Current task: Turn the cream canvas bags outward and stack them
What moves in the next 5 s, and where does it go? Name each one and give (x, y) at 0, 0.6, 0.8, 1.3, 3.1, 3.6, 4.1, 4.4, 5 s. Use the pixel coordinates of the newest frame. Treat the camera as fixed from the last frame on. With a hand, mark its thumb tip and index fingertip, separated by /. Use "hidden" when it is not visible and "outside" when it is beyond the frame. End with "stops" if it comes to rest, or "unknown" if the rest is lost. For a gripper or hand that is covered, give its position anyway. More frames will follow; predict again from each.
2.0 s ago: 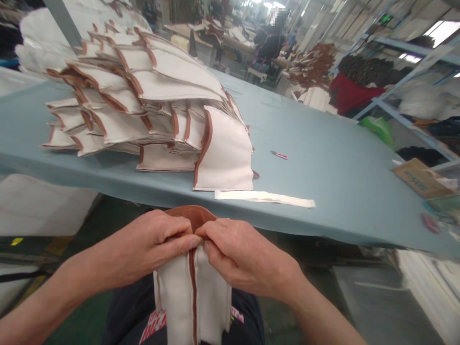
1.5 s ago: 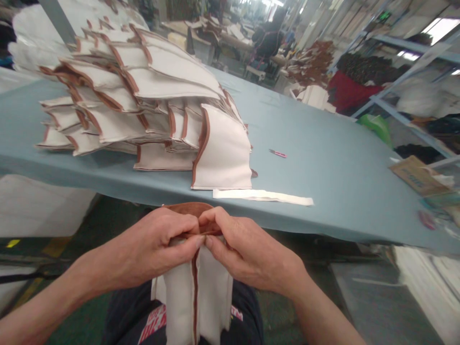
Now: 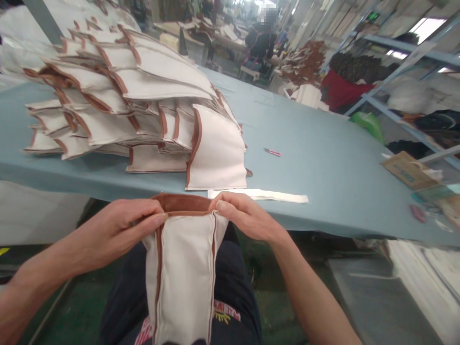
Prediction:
cream canvas bag with brown lining: (184, 268) (188, 253) (190, 255) (183, 250) (224, 250) (238, 233) (224, 250) (215, 260) (203, 264)
left hand: (164, 215)/(149, 235) (159, 209)/(156, 223) (159, 209)/(156, 223) (159, 222)/(148, 238) (250, 210)/(234, 219) (223, 195)/(205, 213) (220, 186)/(203, 214) (223, 212)/(209, 221) (208, 228)/(191, 229)
right hand: (209, 203)/(214, 218) (192, 220)/(209, 227) (183, 222)/(199, 230) (208, 223)/(211, 224) unknown

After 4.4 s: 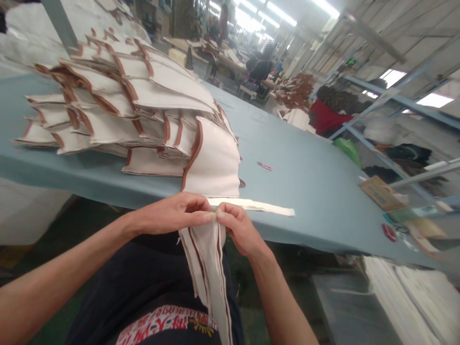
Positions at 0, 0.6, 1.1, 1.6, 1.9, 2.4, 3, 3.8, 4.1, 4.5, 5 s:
cream canvas bag with brown lining: (207, 264) (194, 268) (182, 267) (180, 272) (178, 273) (175, 273) (180, 280) (179, 280) (177, 293) (176, 298) (179, 294)
left hand: (218, 217)/(203, 225) (202, 232)/(184, 233) (194, 229)/(177, 230) (192, 242)/(172, 256) (188, 245)/(170, 258) (188, 240)/(164, 252) (185, 241)/(167, 249) (184, 258)/(162, 269) (181, 270)/(155, 282) (177, 274)/(155, 288) (181, 268)/(159, 283)
right hand: (211, 211)/(221, 223) (183, 222)/(201, 230) (184, 219)/(202, 222) (177, 249)/(200, 242) (171, 253)/(200, 245) (171, 247)/(196, 242) (166, 246)/(189, 250) (165, 266)/(190, 261) (158, 291)/(190, 273) (156, 298)/(189, 275) (160, 282)/(190, 271)

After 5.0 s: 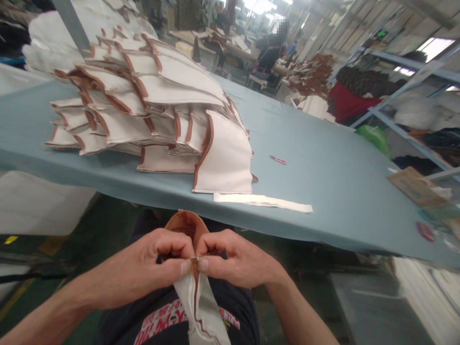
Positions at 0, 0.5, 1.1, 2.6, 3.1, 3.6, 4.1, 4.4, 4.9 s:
cream canvas bag with brown lining: (197, 292) (198, 292) (199, 291) (200, 291) (201, 288) (207, 283) (204, 287) (201, 281) (200, 287)
left hand: (198, 266)/(176, 280) (198, 266)/(175, 277) (201, 261)/(178, 276) (201, 262)/(177, 270) (200, 257)/(180, 265) (207, 250)/(187, 257) (201, 254)/(189, 269) (194, 234)/(183, 264) (192, 266)/(177, 277)
right hand: (178, 282)/(206, 270) (193, 268)/(208, 271) (193, 267)/(211, 270) (188, 265)/(210, 269) (183, 259)/(212, 263) (192, 247)/(212, 253) (192, 265)/(204, 271) (191, 259)/(203, 266) (192, 262)/(209, 270)

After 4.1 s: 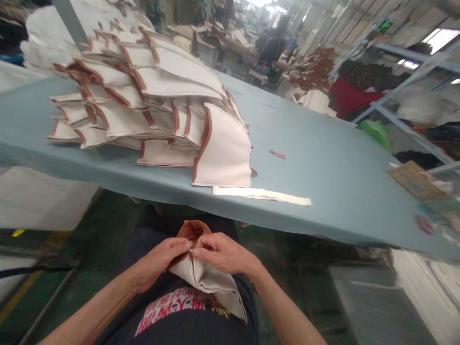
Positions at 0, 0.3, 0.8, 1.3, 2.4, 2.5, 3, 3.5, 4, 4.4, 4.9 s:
cream canvas bag with brown lining: (203, 273) (200, 265) (199, 271) (201, 276) (197, 278) (197, 279) (181, 242) (177, 245) (188, 248) (191, 249) (194, 237)
left hand: (200, 242)/(189, 257) (192, 221)/(182, 251) (190, 251)/(177, 262) (192, 251)/(174, 265) (192, 257)/(164, 267) (189, 262)/(161, 268) (193, 225)/(185, 249) (183, 228)/(185, 246) (190, 229)/(188, 250) (200, 224)/(192, 235) (187, 226)/(184, 244)
right hand: (191, 254)/(203, 259) (190, 246)/(202, 252) (191, 248)/(207, 255) (195, 248)/(207, 255) (182, 262)/(196, 261) (184, 265)/(196, 261) (192, 235)/(191, 230) (201, 255)/(190, 242) (204, 254)/(199, 252) (190, 260)/(204, 263) (219, 202)/(222, 203)

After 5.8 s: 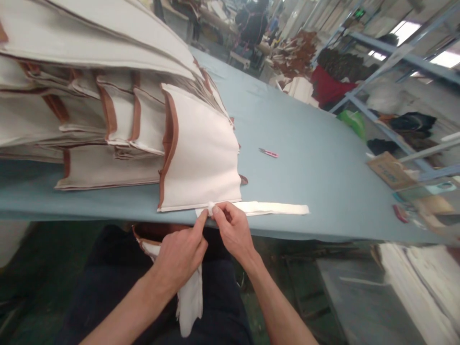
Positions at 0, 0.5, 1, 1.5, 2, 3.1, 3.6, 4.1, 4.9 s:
cream canvas bag with brown lining: (183, 278) (189, 277) (192, 276) (196, 285) outside outside outside outside outside
white tape strip: (255, 208) (260, 200) (326, 188) (287, 198) (210, 252) (186, 296) (161, 325) outside outside
left hand: (195, 235)/(202, 214) (194, 233)/(199, 210) (196, 231)/(197, 211) (187, 236)/(188, 221) (219, 323)/(219, 270) outside outside outside outside
right hand: (213, 207)/(213, 218) (319, 190)/(310, 196) (353, 177)/(345, 178) (330, 182)/(317, 191) (251, 252)/(228, 255) (181, 311)/(178, 324) outside outside outside

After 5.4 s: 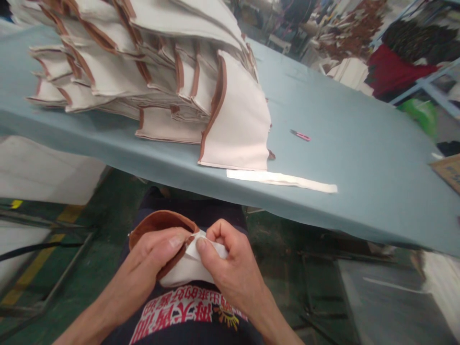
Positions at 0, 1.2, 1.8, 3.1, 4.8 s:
cream canvas bag with brown lining: (183, 259) (174, 255) (177, 257) (179, 278) (175, 239)
white tape strip: (214, 249) (185, 255) (193, 259) (196, 299) hidden
left hand: (187, 238)/(195, 255) (179, 251)/(181, 258) (183, 238)/(181, 250) (170, 265)/(187, 262) (216, 263)/(220, 243)
right hand: (196, 242)/(207, 254) (184, 244)/(190, 257) (192, 266)/(201, 276) (167, 234)/(208, 263) unknown

